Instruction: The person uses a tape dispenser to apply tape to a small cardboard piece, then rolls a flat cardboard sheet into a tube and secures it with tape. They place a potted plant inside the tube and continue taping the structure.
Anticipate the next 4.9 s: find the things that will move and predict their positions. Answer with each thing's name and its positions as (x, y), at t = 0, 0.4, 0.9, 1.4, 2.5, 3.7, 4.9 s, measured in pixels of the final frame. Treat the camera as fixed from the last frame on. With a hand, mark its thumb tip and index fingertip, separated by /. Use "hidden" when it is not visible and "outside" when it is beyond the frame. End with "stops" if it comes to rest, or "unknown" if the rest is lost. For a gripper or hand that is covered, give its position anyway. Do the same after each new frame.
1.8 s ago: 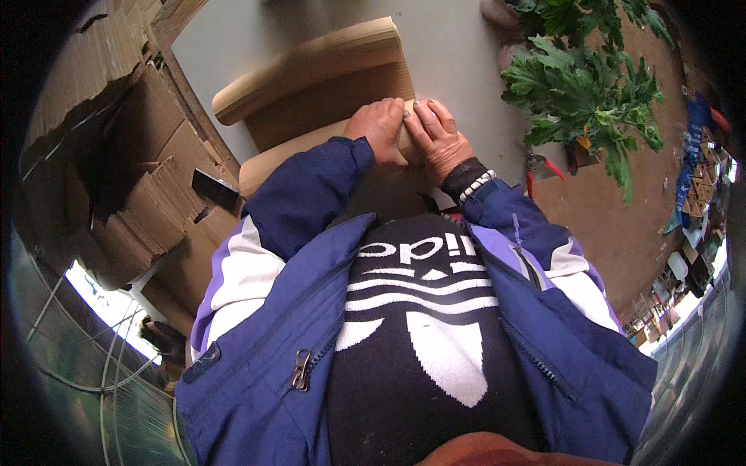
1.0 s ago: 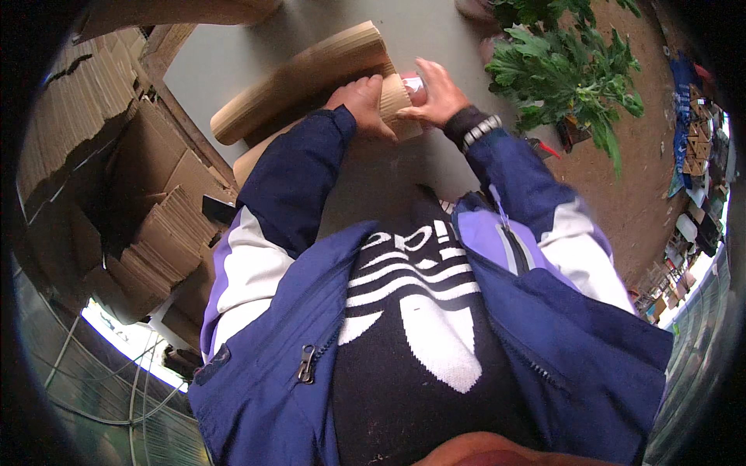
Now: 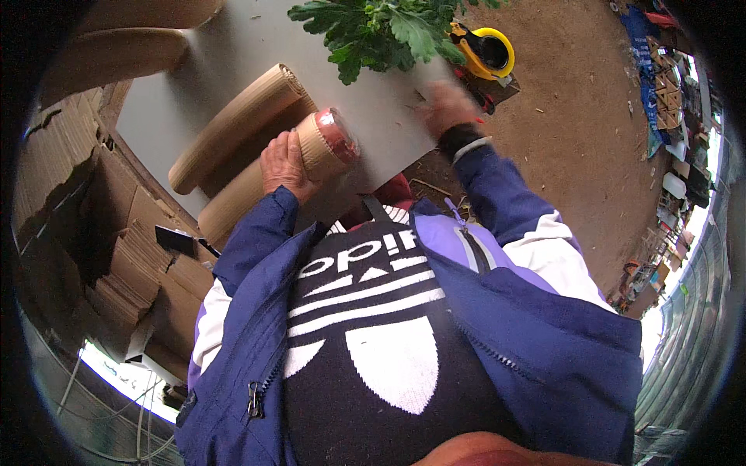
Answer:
potted plant wrapped in a corrugated cardboard tube: (275, 175) (270, 182) (264, 189) (264, 198) (274, 186) (277, 180) (293, 195)
roll of brown corrugated cardboard: (233, 126) (233, 126) (233, 126) (233, 126) (233, 126) (187, 146) (174, 127)
red and black utility knife: hidden (454, 74) (227, 166) (217, 195) (371, 89) hidden (384, 63)
left hand: (316, 179)/(296, 129) (314, 177)/(297, 128) (326, 158)/(314, 133) (337, 157)/(326, 129) (321, 171)/(306, 142) (325, 157)/(315, 132) (295, 141)/(300, 137)
right hand: (421, 109)/(426, 93) (464, 94)/(472, 82) (257, 156)/(237, 150) (234, 180)/(222, 189) (386, 83)/(361, 93) (244, 93)/(249, 74) (328, 162)/(301, 158)

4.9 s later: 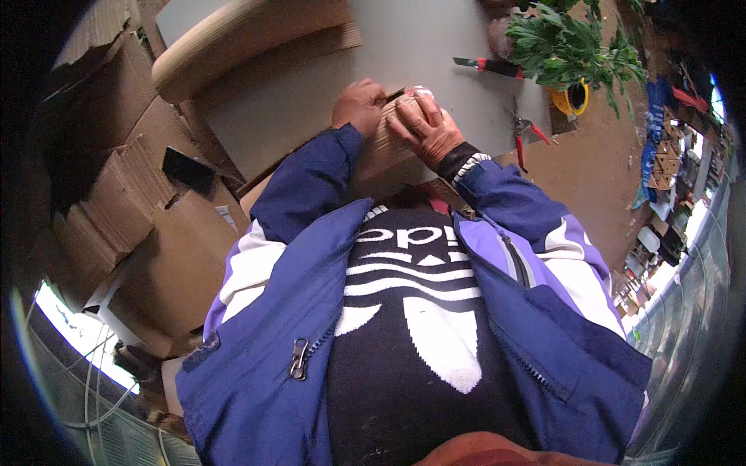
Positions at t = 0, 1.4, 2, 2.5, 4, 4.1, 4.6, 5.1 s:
potted plant wrapped in a corrugated cardboard tube: (361, 157) (382, 170) (365, 143) (376, 142) (361, 160) (358, 161) (350, 167) (349, 169)
yellow tape dispenser: (569, 97) (569, 97) (569, 97) (569, 97) (557, 118) (533, 155) (448, 133) (446, 132)
left hand: (382, 101)/(387, 99) (411, 168)/(407, 141) (382, 119)/(379, 91) (381, 126)/(374, 96) (404, 145)/(402, 121) (406, 145)/(404, 122) (417, 143)/(417, 127) (415, 140)/(418, 123)
right hand: (413, 136)/(391, 121) (406, 119)/(424, 101) (389, 138)/(413, 118) (404, 119)/(434, 95) (563, 123)/(566, 104) (551, 140)/(548, 122) (451, 132)/(450, 83) (433, 122)/(440, 81)

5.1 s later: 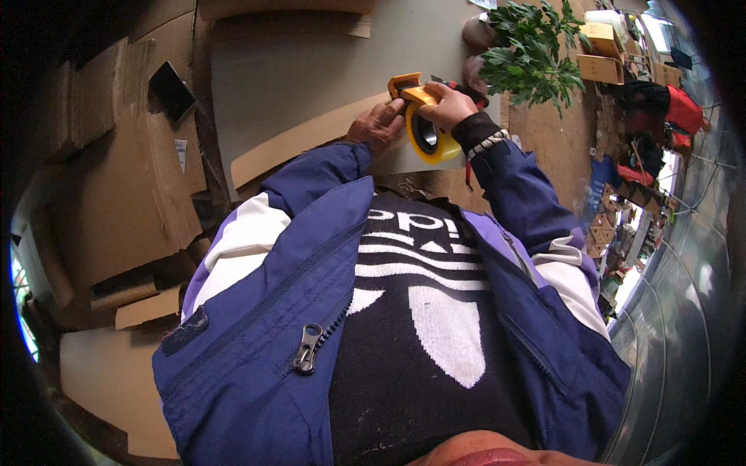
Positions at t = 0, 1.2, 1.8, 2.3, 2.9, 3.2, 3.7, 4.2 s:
potted plant wrapped in a corrugated cardboard tube: (326, 140) (326, 126) (353, 124) (328, 114) (330, 79) (314, 78) (307, 119) (317, 100)
yellow tape dispenser: (425, 121) (415, 140) (439, 165) (406, 133) (420, 143) (388, 90) (384, 121) (418, 153)
left hand: (393, 129)/(401, 114) (383, 126)/(393, 95) (389, 134)/(378, 83) (354, 87)/(346, 59) (357, 84)/(356, 31) (344, 68)/(348, 27) (321, 109)/(322, 66) (343, 102)/(328, 52)
right hand: (417, 110)/(428, 86) (413, 163)/(424, 126) (433, 205)/(446, 165) (402, 160)/(408, 131) (413, 172)/(419, 135) (393, 109)/(391, 92) (385, 153)/(388, 121) (417, 180)/(418, 149)

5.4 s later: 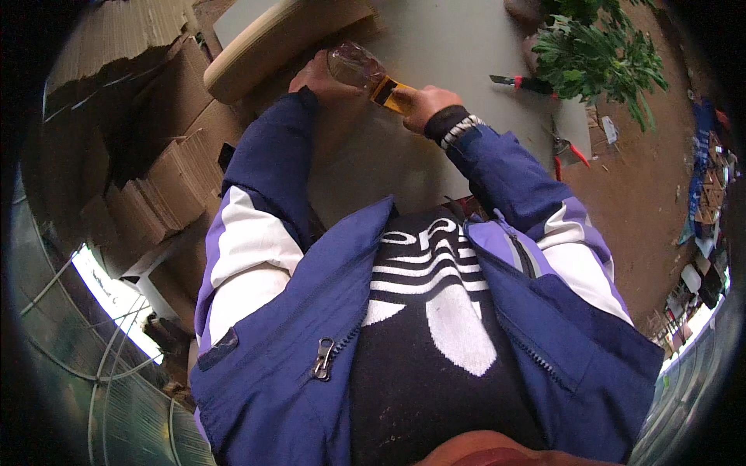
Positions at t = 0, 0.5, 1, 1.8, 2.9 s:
potted plant wrapped in a corrugated cardboard tube: (335, 114) (368, 155) (366, 139) (334, 123) (377, 136)
yellow tape dispenser: (394, 97) (422, 144) (454, 160) (412, 112) (471, 171)
left hand: (357, 95)/(333, 56) (384, 142)/(359, 96) (386, 132)/(351, 86) (350, 108)/(313, 66) (397, 129)/(370, 81)
right hand: (411, 115)/(403, 96) (442, 173)/(433, 142) (469, 185)/(456, 154) (426, 132)/(412, 107) (478, 196)/(471, 165)

